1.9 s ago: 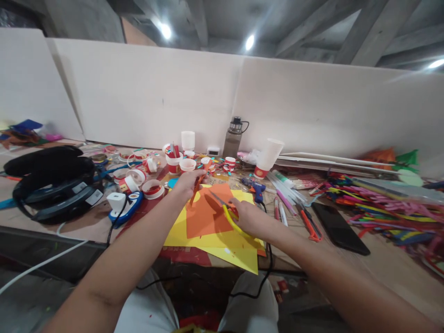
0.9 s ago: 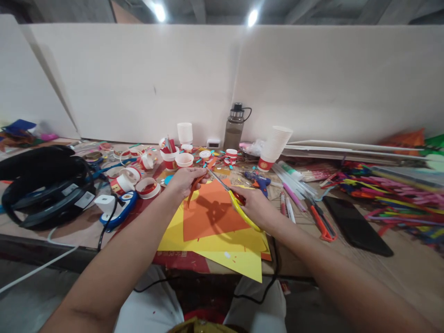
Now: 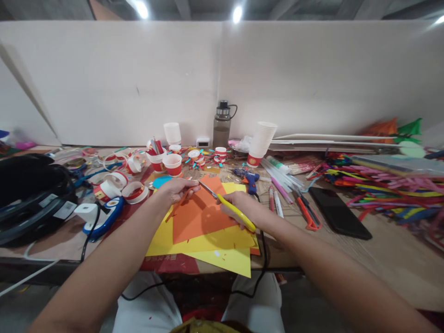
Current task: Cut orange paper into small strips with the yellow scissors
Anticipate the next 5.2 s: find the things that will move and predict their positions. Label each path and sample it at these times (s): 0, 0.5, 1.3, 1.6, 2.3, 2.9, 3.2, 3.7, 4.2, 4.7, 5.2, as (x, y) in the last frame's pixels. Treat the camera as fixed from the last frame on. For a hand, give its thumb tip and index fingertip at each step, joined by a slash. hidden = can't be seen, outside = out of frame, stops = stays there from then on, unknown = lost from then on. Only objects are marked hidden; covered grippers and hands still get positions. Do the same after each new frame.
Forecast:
yellow and red handled scissors: (223, 201) (224, 201) (229, 197) (217, 219) (221, 221) stops
long orange paper strip: (182, 195) (183, 197) (180, 189) (181, 183) (194, 180) (192, 184) (189, 185) (187, 186) (195, 184) (196, 186) (201, 179)
short orange paper strip: hidden hidden hidden hidden hidden hidden (207, 181) (205, 180) (208, 170) stops
left hand: (198, 184)/(197, 184) (200, 188)/(200, 187) (193, 171)/(193, 172) (197, 167)/(195, 164) (207, 175)/(206, 170) (203, 177)/(201, 182) (197, 175)/(198, 178) (197, 174)/(198, 178) (203, 175)/(202, 178) (206, 175)/(205, 177) (208, 176)/(206, 178)
right hand: (223, 210)/(217, 210) (222, 212)/(219, 212) (227, 204)/(222, 205) (220, 230)/(219, 220) (210, 172)/(211, 179) (216, 169)/(214, 174) (208, 186)/(209, 183) (210, 185)/(208, 184) (212, 169)/(214, 166) stops

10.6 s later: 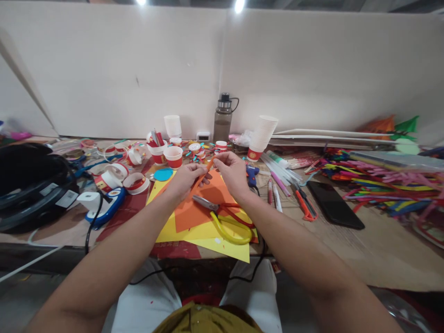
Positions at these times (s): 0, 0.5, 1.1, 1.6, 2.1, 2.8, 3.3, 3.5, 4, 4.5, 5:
yellow and red handled scissors: (221, 212) (221, 212) (221, 212) (221, 212) (221, 212) (224, 205) (227, 186) (225, 187) (223, 191) (224, 195) (224, 196)
long orange paper strip: (203, 177) (196, 180) (197, 182) (198, 184) (194, 178) (185, 167) (190, 173) (190, 176) (190, 179) (191, 179) (187, 186)
left hand: (209, 170)/(208, 173) (201, 170)/(204, 171) (205, 170)/(207, 172) (206, 171)/(208, 173) (200, 167)/(201, 170) (188, 159)/(189, 159) (194, 164)/(196, 166) (196, 166)/(198, 167) (196, 171)/(199, 173) (196, 174)/(199, 174) (198, 179)/(200, 177)
right hand: (216, 160)/(215, 159) (218, 160)/(220, 159) (206, 166)/(208, 172) (208, 167)/(213, 173) (209, 175)/(211, 177) (231, 211)/(221, 204) (225, 191)/(221, 183) (224, 193)/(219, 186) (224, 195)/(217, 193) (223, 197)/(218, 199) (220, 204)/(219, 205)

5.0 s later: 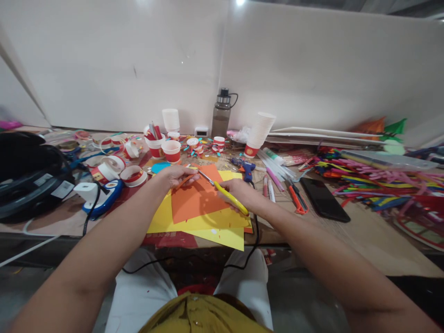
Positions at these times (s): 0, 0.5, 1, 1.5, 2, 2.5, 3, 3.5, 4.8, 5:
yellow and red handled scissors: (221, 190) (219, 202) (219, 206) stops
long orange paper strip: (185, 179) (187, 167) (193, 173) (203, 170) (199, 163) (199, 161) (205, 164) (208, 165) (208, 170) (205, 172)
left hand: (196, 173)/(198, 171) (191, 156)/(192, 155) (204, 157)/(204, 158) (206, 163)/(205, 169) (202, 164)/(200, 168) (201, 163)/(199, 166) (205, 167)/(205, 167) (209, 167)/(208, 168) (209, 164)/(209, 170) (208, 162)/(208, 169)
right hand: (217, 197)/(216, 198) (225, 206)/(217, 201) (198, 169)/(199, 173) (208, 165)/(211, 170) (206, 171)/(207, 170) (210, 176)/(209, 175) (210, 161)/(213, 159) (213, 160)/(216, 155) (213, 162)/(215, 161) (214, 160)/(218, 160)

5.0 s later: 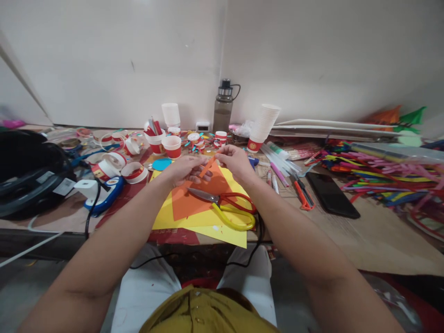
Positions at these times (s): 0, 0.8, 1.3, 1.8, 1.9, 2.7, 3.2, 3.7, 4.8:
yellow and red handled scissors: (221, 203) (221, 203) (221, 203) (221, 203) (221, 202) (231, 179) (226, 181) (226, 183) (229, 185)
long orange paper strip: (207, 167) (207, 163) (202, 158) (198, 154) (196, 152) (195, 156) (195, 164) (196, 165) (192, 166)
left hand: (209, 157)/(210, 165) (209, 164)/(208, 166) (201, 161)/(200, 163) (196, 157)/(196, 158) (195, 156)/(195, 157) (194, 154)/(194, 154) (198, 160)/(198, 161) (198, 163)/(198, 164) (196, 163)/(195, 164)
right hand: (215, 155)/(219, 155) (215, 156)/(217, 155) (217, 159)/(219, 156) (221, 202)/(222, 197) (225, 210)/(225, 203) (228, 185)/(224, 180) (222, 187)/(221, 190) (221, 190)/(220, 192) (223, 191)/(227, 199)

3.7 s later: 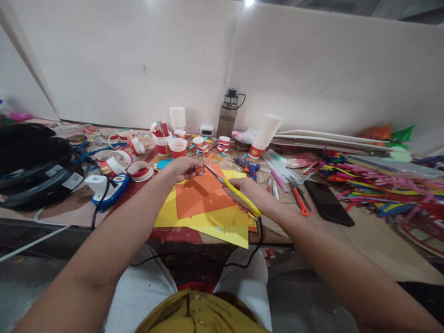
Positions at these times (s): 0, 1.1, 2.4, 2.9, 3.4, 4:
yellow and red handled scissors: (230, 186) (232, 188) (220, 206) stops
long orange paper strip: (201, 167) (197, 168) (207, 169) (208, 167) (210, 170) (213, 172)
left hand: (203, 165)/(203, 167) (201, 165)/(201, 166) (214, 162)/(210, 164) (212, 164)/(210, 167) (213, 166)/(210, 169) (216, 166)/(215, 169)
right hand: (225, 192)/(224, 195) (226, 193)/(230, 201) (217, 166)/(218, 166) (217, 184)/(216, 180) (214, 173)/(215, 175) (217, 168)/(218, 164)

